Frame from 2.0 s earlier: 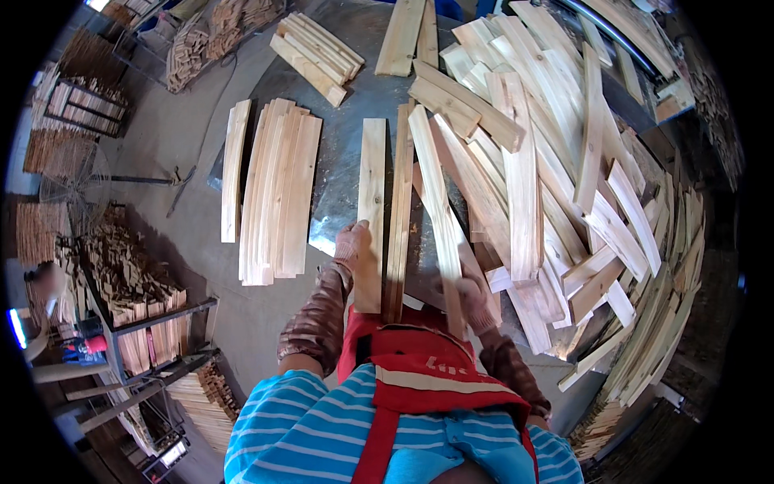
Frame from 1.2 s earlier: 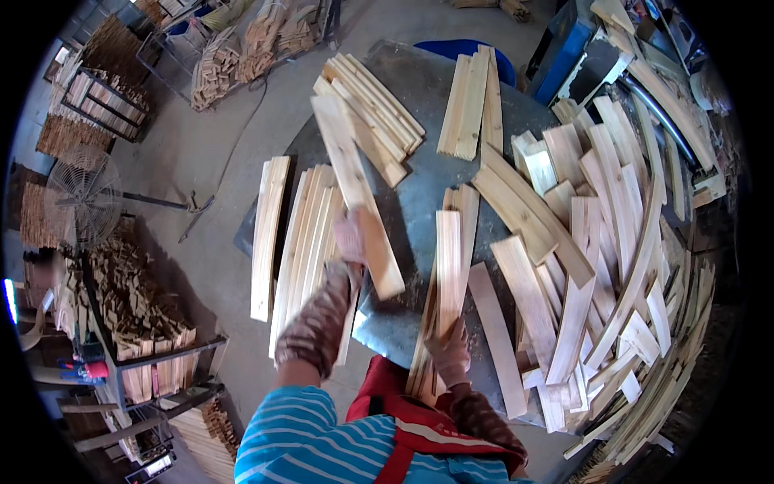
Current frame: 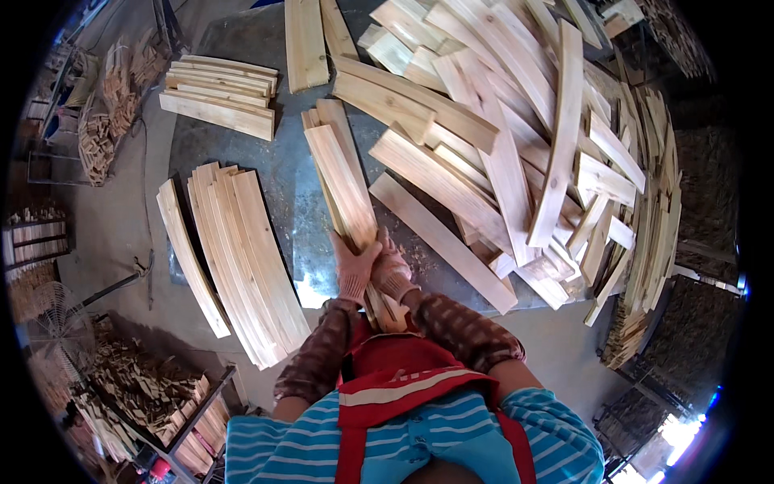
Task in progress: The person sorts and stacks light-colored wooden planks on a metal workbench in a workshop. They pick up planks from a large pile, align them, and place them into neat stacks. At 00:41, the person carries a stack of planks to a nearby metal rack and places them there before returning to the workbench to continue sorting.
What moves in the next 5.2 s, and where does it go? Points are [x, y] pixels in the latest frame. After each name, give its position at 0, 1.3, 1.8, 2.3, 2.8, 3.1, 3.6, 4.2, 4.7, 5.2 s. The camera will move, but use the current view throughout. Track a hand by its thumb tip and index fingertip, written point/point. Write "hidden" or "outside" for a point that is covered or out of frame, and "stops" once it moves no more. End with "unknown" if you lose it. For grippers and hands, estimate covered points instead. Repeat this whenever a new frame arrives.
pale narrow plank: [348, 212] [202, 148] [196, 128] hidden hidden hidden hidden hidden hidden hidden
long pale plank: [564, 133] [561, 121] [540, 126] [263, 161] [208, 175] [216, 149] hidden hidden hidden hidden
wide pinkish plank: [498, 155] [498, 155] [498, 155] [498, 155] [498, 155] [498, 155] [498, 155] [419, 47] [445, 32] [256, 50]
tan wooden plank: hidden hidden hidden hidden [586, 80] [521, 12] [513, 32] [525, 9] [498, 60] [298, 53]
left hand: [373, 242]/[341, 228] [241, 153]/[238, 153] [232, 125]/[220, 123] [301, 222]/[307, 195] [209, 190]/[234, 176] [227, 136]/[226, 144] [332, 81]/[320, 70] [426, 93]/[436, 85] [481, 110]/[478, 103] [317, 146]/[303, 123]
right hand: [355, 260]/[379, 229] [538, 216]/[575, 208] [500, 232]/[534, 218] [548, 139]/[564, 129] [593, 155]/[605, 152] [570, 97]/[583, 82] [535, 133]/[527, 125] [545, 73]/[562, 81] [497, 161]/[490, 138] [558, 83]/[569, 74]

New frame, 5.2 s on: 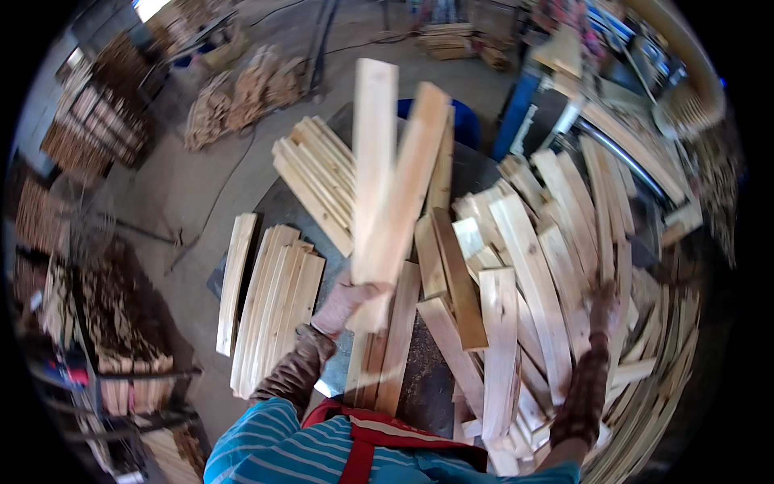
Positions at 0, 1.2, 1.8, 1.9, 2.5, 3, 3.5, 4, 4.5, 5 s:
stack of pale planks: [317, 179] [295, 183] [298, 183] [298, 184] [300, 180] [291, 172] [305, 178] stops
cream wooden plank: hidden hidden hidden hidden [312, 191] [297, 177] [272, 192] [283, 198] [284, 216] [345, 316]
bunch of brownish planks: [381, 351] [381, 351] [381, 351] [381, 351] [381, 351] [381, 351] [381, 351] [381, 351] [381, 351] [385, 319]
left hand: [383, 288]/[381, 260] [308, 205]/[300, 206] [313, 203]/[290, 206] [316, 202]/[284, 205] [315, 214]/[287, 213] [309, 186]/[313, 193] [295, 210]/[278, 203] [306, 211]/[296, 203] [298, 233]/[302, 225] [341, 344]/[343, 336]
right hand: [595, 289]/[608, 281] [335, 191]/[341, 189] [328, 204]/[346, 179] [327, 205]/[348, 180] [344, 225]/[356, 223] [331, 209]/[337, 206] [343, 197]/[355, 187] [331, 203]/[349, 195] [364, 267]/[370, 255] [398, 380]/[415, 368]

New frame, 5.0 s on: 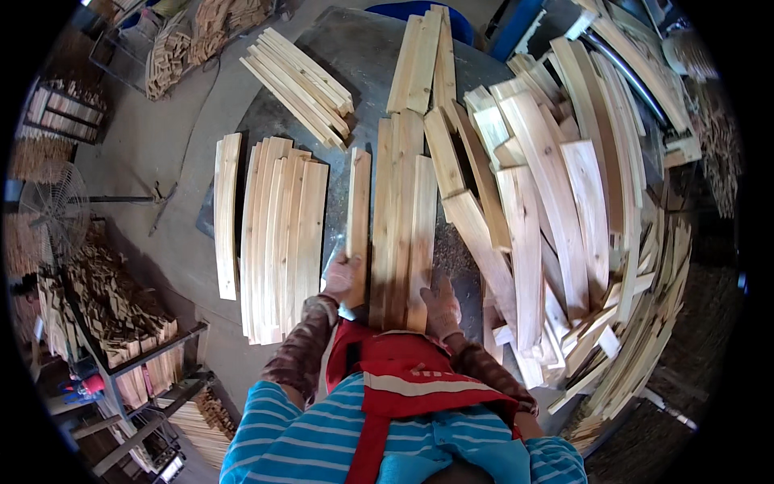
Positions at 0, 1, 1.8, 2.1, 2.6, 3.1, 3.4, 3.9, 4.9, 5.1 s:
cream wooden plank: [358, 224] [402, 270] hidden hidden hidden hidden hidden hidden hidden hidden
bunch of brownish planks: [400, 224] [420, 257] [439, 316] stops
orange-brown plank: [481, 175] [481, 175] [434, 239] [410, 243] [285, 209] [228, 205] [235, 218] stops
wide pale plank: hidden hidden [488, 258] [531, 243] [469, 178] [437, 182] [443, 180] hidden hidden hidden
whitish plank: hidden hidden hidden hidden hidden hidden hidden [639, 333] [677, 278] hidden
yellow-stained plank: hidden hidden [571, 163] [571, 163] [571, 163] [571, 163] [571, 163] [571, 163] [491, 177] [493, 184]
left hand: [357, 255]/[358, 246] [410, 298]/[399, 286] [440, 260]/[462, 252] [408, 267]/[425, 257] [294, 235]/[295, 236] [231, 216]/[213, 211] [455, 231]/[479, 222] [447, 218]/[422, 199] [469, 248]/[450, 244] [479, 247]/[456, 237]
right hand: [422, 290]/[437, 276] [436, 319]/[441, 303] [481, 308]/[511, 287] [518, 310]/[536, 277] [487, 255]/[492, 235] [451, 271]/[495, 233] [425, 293]/[474, 250] [582, 365]/[600, 370] [668, 269]/[679, 267] [601, 246]/[617, 223]

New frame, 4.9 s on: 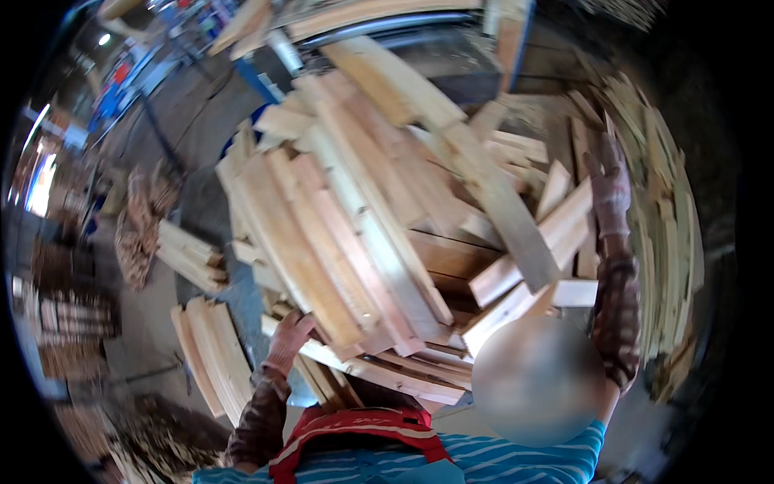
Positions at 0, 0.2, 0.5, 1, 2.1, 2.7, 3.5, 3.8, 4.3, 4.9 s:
yellow-stained plank: [294, 254] [310, 254] [326, 244] [290, 251] hidden hidden hidden hidden hidden hidden
reddish knotted plank: hidden hidden hidden [317, 261] [321, 256] [305, 246] [199, 202] [221, 195] hidden hidden
pink finger-jointed plank: hidden hidden hidden hidden [383, 245] [368, 236] [326, 274] [326, 250] [212, 228] [225, 182]
pink finger-jointed plank: hidden hidden hidden hidden hidden hidden [364, 256] [324, 256] [207, 225] [225, 179]
orange-stained short plank: hidden hidden hidden hidden hidden [329, 85] [329, 85] [329, 85] [329, 85] [369, 96]
narrow plank with dark knots: hidden hidden hidden hidden [387, 181] [429, 231] stops
left hand: [311, 319]/[308, 320] [319, 313]/[312, 311] [303, 298]/[299, 285] [306, 321]/[308, 294] [357, 312]/[330, 287] [350, 311]/[325, 276] [210, 208]/[207, 198] [239, 252]/[240, 246] [246, 298]/[241, 274] [233, 175]/[227, 162]
right hand: [586, 156]/[605, 136] [408, 240]/[416, 197] [412, 301]/[441, 254] [400, 309]/[428, 284] [432, 264]/[444, 248] [348, 296]/[365, 283] [392, 318]/[409, 287] [335, 316]/[351, 279] [214, 280]/[228, 247] [405, 164]/[420, 142]

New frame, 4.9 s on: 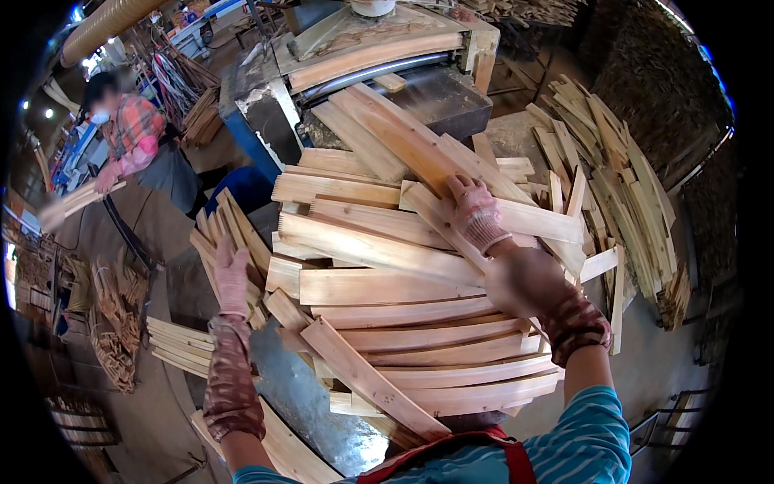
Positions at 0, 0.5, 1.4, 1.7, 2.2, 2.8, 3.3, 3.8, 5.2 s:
orange-stained short plank: [405, 143] [401, 154] [233, 262] [226, 267] [226, 270] [220, 271] hidden hidden hidden
slim wooden plank: hidden [412, 122] [377, 149] [321, 173] hidden hidden hidden hidden hidden
short wooden plank: [389, 82] [389, 82] [389, 82] [389, 82] [389, 82] [400, 113] hidden hidden hidden
tan finger-jointed plank: hidden hidden hidden hidden hidden [408, 233] [380, 202] [244, 178] hidden
long tan plank: hidden hidden hidden hidden hidden hidden hidden [424, 225] [273, 228]
narrow plank with dark knots: [466, 248] [467, 290] [418, 337] [418, 337] [418, 337] [418, 337] [418, 337] [418, 337] [400, 359]
left hand: [241, 251]/[228, 236] [399, 179]/[398, 175] [252, 287]/[261, 264] [234, 279]/[234, 274] [224, 293]/[222, 295] [220, 291]/[206, 307] [263, 229]/[242, 198] [181, 238]/[171, 222] [184, 271]/[175, 255]
right hand: [444, 204]/[451, 182] [439, 210]/[450, 192] [382, 169]/[387, 142] [339, 179]/[335, 171] [260, 210]/[270, 185] [413, 128]/[424, 127] [434, 247]/[424, 199] [448, 240]/[431, 226] [412, 366]/[423, 323]

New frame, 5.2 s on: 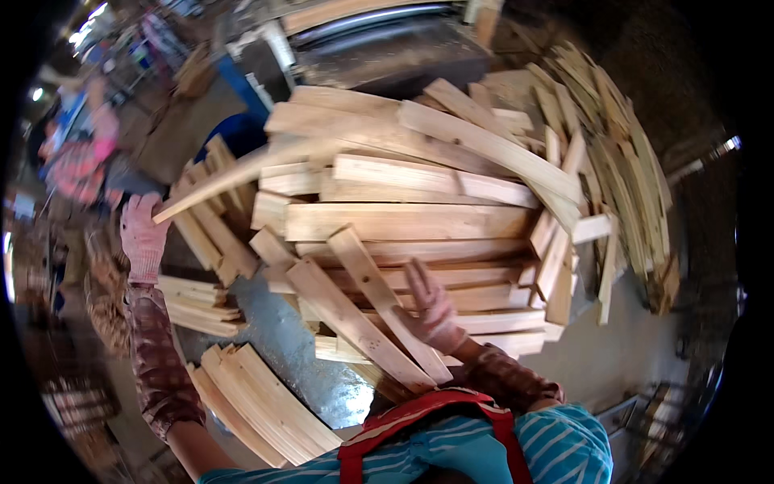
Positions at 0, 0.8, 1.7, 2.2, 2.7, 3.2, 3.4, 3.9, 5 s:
long tan plank: [260, 166] [217, 225] hidden hidden hidden hidden hidden hidden hidden
broad light plank: hidden [414, 49] [381, 198] [364, 277] [332, 377] [329, 362] [340, 336] [320, 365] [335, 388]
pale yellowish plank: hidden hidden [509, 158] [516, 151] [609, 136] hidden hidden hidden hidden
narrow plank with dark knots: [387, 302] [395, 311] [395, 311] [395, 311] [395, 311] [389, 304] [370, 285] [382, 308] [345, 301]
left hand: [169, 215]/[161, 198] [229, 240]/[217, 217] [427, 329]/[414, 301] [385, 343]/[399, 335] [348, 388]/[345, 376] [369, 384]/[363, 376] [386, 353]/[380, 347] [351, 384]/[349, 378] [345, 310]/[337, 298]
right hand: [399, 310]/[411, 265] [460, 175]/[477, 138] [535, 223]/[542, 204] [536, 219]/[549, 194] [624, 208]/[627, 190] [425, 357]/[424, 333] [417, 342]/[422, 332] [424, 353]/[419, 342] [441, 321]/[458, 291]

